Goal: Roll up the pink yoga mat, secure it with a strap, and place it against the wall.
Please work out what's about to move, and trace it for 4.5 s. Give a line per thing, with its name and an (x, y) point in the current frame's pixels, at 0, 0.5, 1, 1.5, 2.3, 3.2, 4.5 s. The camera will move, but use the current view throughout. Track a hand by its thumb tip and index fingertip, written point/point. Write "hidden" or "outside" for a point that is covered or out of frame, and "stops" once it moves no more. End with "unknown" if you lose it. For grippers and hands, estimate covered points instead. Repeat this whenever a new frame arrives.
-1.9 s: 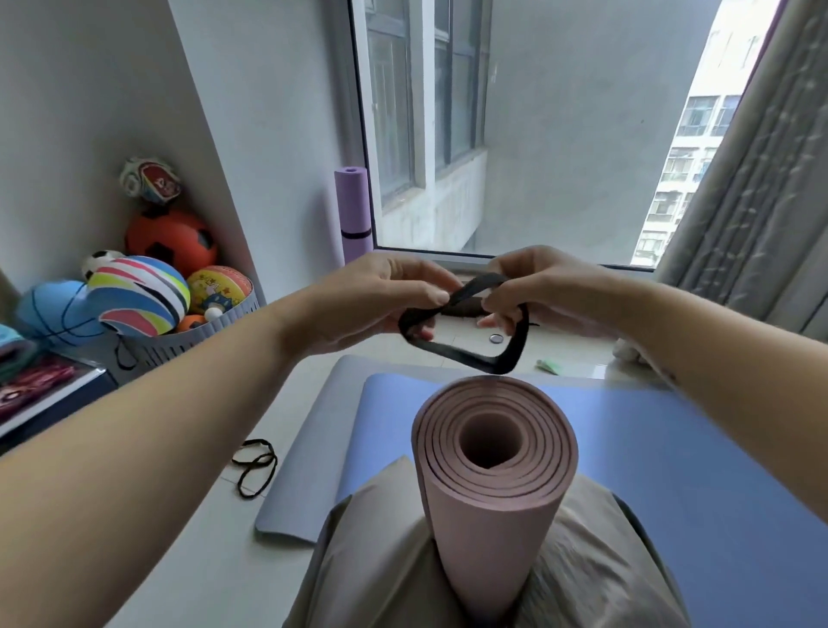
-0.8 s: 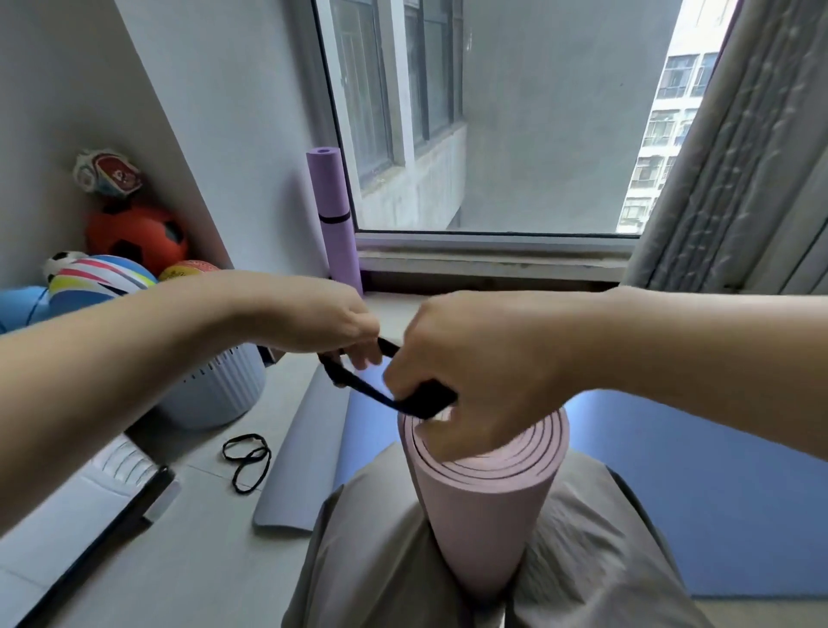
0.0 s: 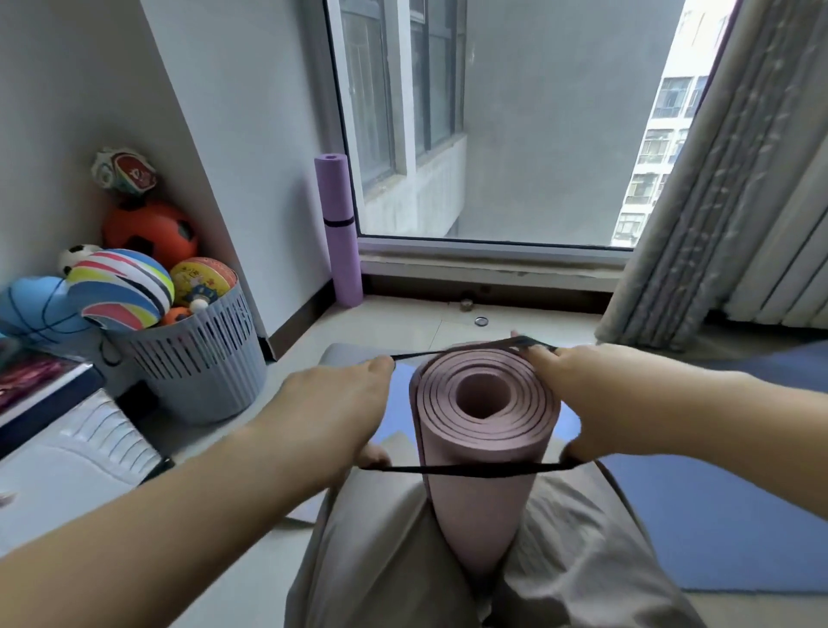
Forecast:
black elastic strap: (476, 469) (479, 449) (478, 514) (475, 582) (467, 553) (467, 515) (449, 511)
pink yoga mat: (481, 473) (481, 473) (481, 473) (481, 473) (465, 482) (469, 456) (446, 455)
left hand: (388, 451)/(381, 365) (415, 406)/(415, 328) (418, 484)/(429, 421) (438, 561)/(432, 497) (438, 533)/(421, 541) (414, 469)/(429, 462) (442, 390)/(448, 341)
right hand: (561, 463)/(519, 353) (531, 429)/(493, 342) (543, 486)/(509, 414) (516, 560)/(498, 511) (499, 522)/(500, 528) (499, 505)/(490, 507) (475, 385)/(433, 325)

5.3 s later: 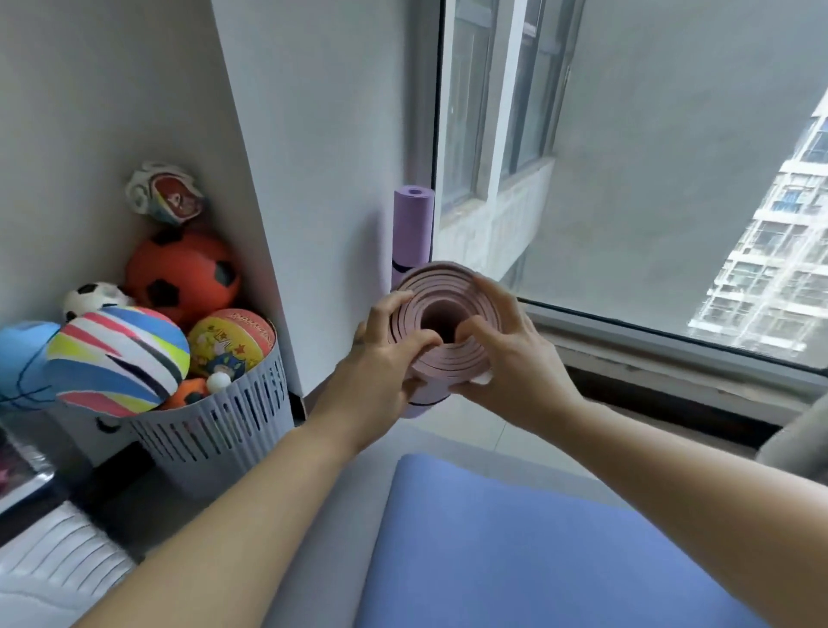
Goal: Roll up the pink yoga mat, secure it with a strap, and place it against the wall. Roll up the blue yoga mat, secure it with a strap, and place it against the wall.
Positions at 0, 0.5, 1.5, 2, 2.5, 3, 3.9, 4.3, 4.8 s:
black elastic strap: (424, 403) (399, 349) (390, 298) (384, 282) stops
pink yoga mat: (437, 352) (395, 294) (396, 240) (388, 242) (400, 331) stops
blue yoga mat: (543, 563) (543, 563) (543, 563) (543, 563) (543, 563) (543, 563) outside outside outside
left hand: (416, 380)/(439, 337) (377, 295)/(396, 263) (381, 244)/(382, 213) (364, 238)/(362, 217) (331, 334)/(333, 325) (314, 495)/(321, 481) outside/(379, 624) (455, 601)/(459, 581) (461, 489)/(509, 472)
right hand: (453, 384)/(458, 336) (415, 310)/(416, 271) (389, 240)/(389, 220) (395, 221)/(389, 202) (357, 315)/(351, 308) (379, 521)/(377, 508) (438, 599)/(430, 577) (495, 559)/(456, 511) (679, 539)/(721, 560)

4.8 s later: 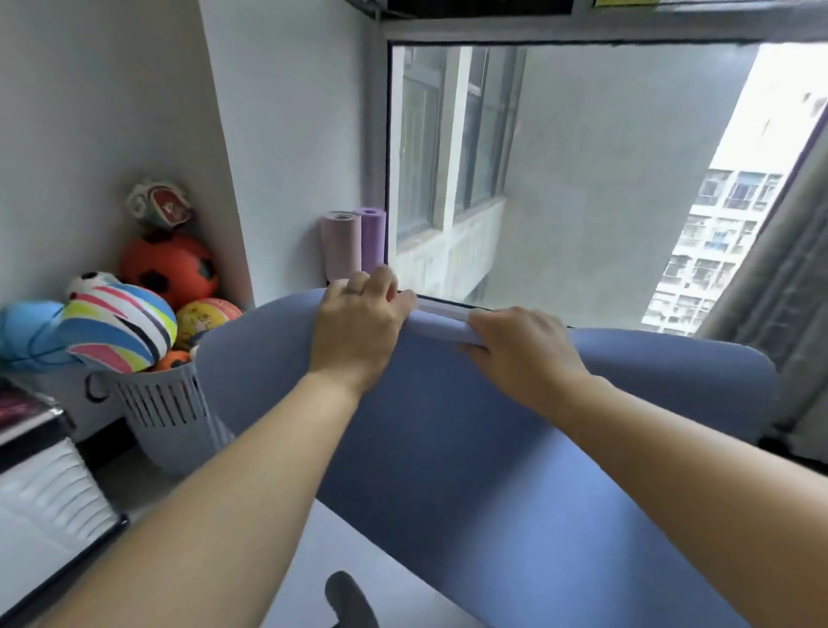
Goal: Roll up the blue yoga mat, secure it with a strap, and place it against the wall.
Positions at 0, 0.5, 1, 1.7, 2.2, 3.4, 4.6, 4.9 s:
blue yoga mat: (505, 466) (719, 619) outside outside outside outside outside outside
left hand: (364, 334)/(388, 318) outside outside outside outside outside outside outside
right hand: (458, 328)/(478, 337) outside outside outside outside outside outside outside

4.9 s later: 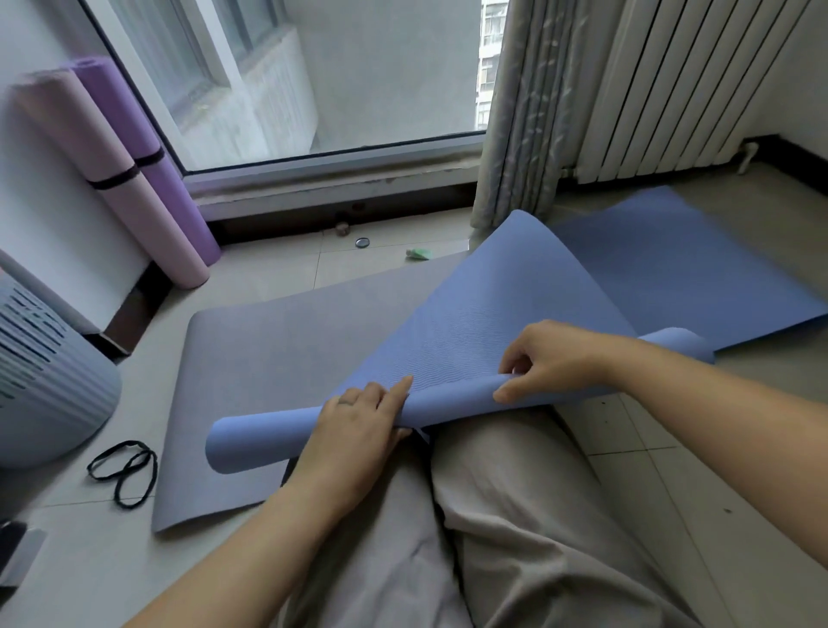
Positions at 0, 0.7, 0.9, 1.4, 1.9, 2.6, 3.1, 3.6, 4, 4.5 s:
blue yoga mat: (498, 317) (520, 355) (528, 352) (522, 353) (529, 332) (525, 327) (521, 360) (530, 367) (532, 354) (511, 292)
left hand: (403, 437)/(405, 382) (403, 480)/(425, 453) (415, 478)/(434, 462) (448, 476)/(436, 432) (445, 469)/(434, 424) (417, 435)/(431, 390) (406, 533)/(429, 479) (419, 515)/(439, 453) (412, 507)/(435, 446) (359, 349)/(388, 304)
right hand: (492, 390)/(499, 381) (487, 469)/(483, 418) (484, 477)/(517, 451) (487, 468)/(514, 420) (497, 437)/(514, 420) (486, 453)/(489, 390) (503, 532)/(493, 463) (491, 533)/(489, 465) (473, 512)/(485, 444) (454, 389)/(449, 334)

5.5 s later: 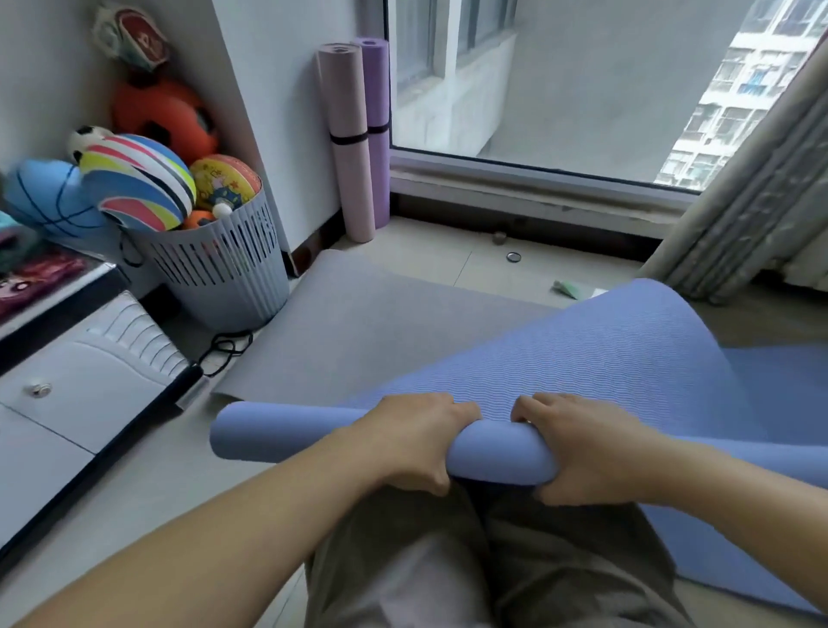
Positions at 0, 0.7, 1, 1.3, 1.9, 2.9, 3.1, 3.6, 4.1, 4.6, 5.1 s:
blue yoga mat: (569, 369) (692, 420) (687, 392) (699, 378) (676, 439) (685, 408) (684, 404) (684, 428) (699, 427) (715, 391) (711, 443)
left hand: (445, 469)/(472, 431) (550, 507)/(571, 465) (527, 461)/(551, 421) (505, 437)/(537, 397) (518, 524)/(552, 475) (533, 470)/(567, 423) (535, 463)/(559, 417) (540, 518)/(559, 471) (537, 505)/(574, 454) (551, 409)/(607, 362) (540, 527)/(577, 481)
right hand: (527, 482)/(509, 426) (622, 516)/(610, 459) (607, 484)/(595, 417) (628, 457)/(615, 405) (607, 558)/(589, 472) (598, 501)/(583, 417) (594, 472)/(592, 422) (608, 548)/(593, 484) (588, 530)/(584, 449) (591, 455)/(587, 404) (584, 559)/(577, 459)

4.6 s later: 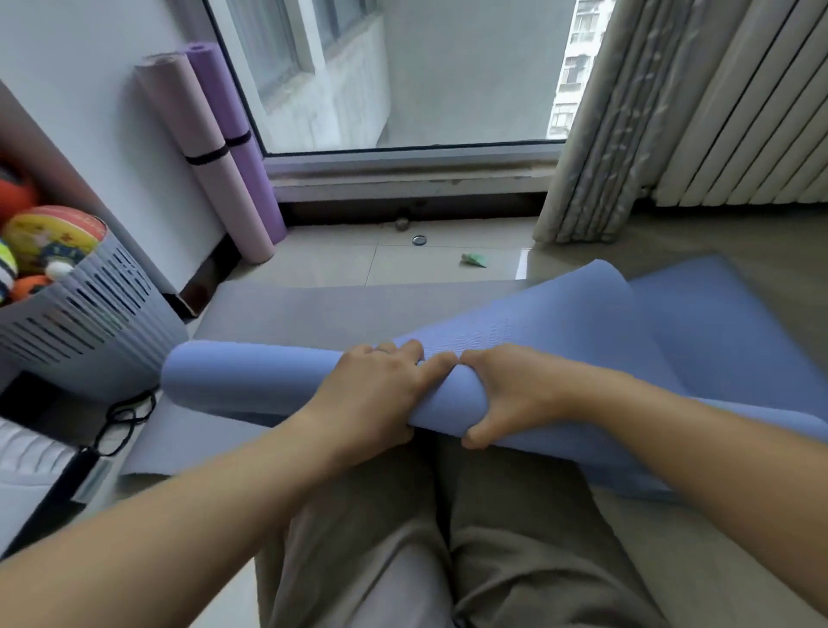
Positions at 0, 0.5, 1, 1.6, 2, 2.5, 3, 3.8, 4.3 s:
blue yoga mat: (556, 337) (561, 390) (563, 372) (518, 315) (558, 381) (539, 371) (473, 376) (542, 377) (544, 365)
left hand: (418, 399)/(459, 336) (422, 529)/(457, 464) (433, 498)/(456, 419) (411, 410)/(442, 337) (418, 513)/(447, 445) (435, 475)/(453, 398) (427, 415)/(446, 340) (433, 494)/(455, 405) (427, 461)/(448, 374)
right hand: (458, 437)/(454, 382) (465, 548)/(450, 444) (466, 517)/(454, 423) (474, 436)/(462, 380) (472, 541)/(454, 440) (467, 486)/(453, 405) (473, 431)/(451, 369) (472, 511)/(456, 412) (469, 477)/(450, 383)

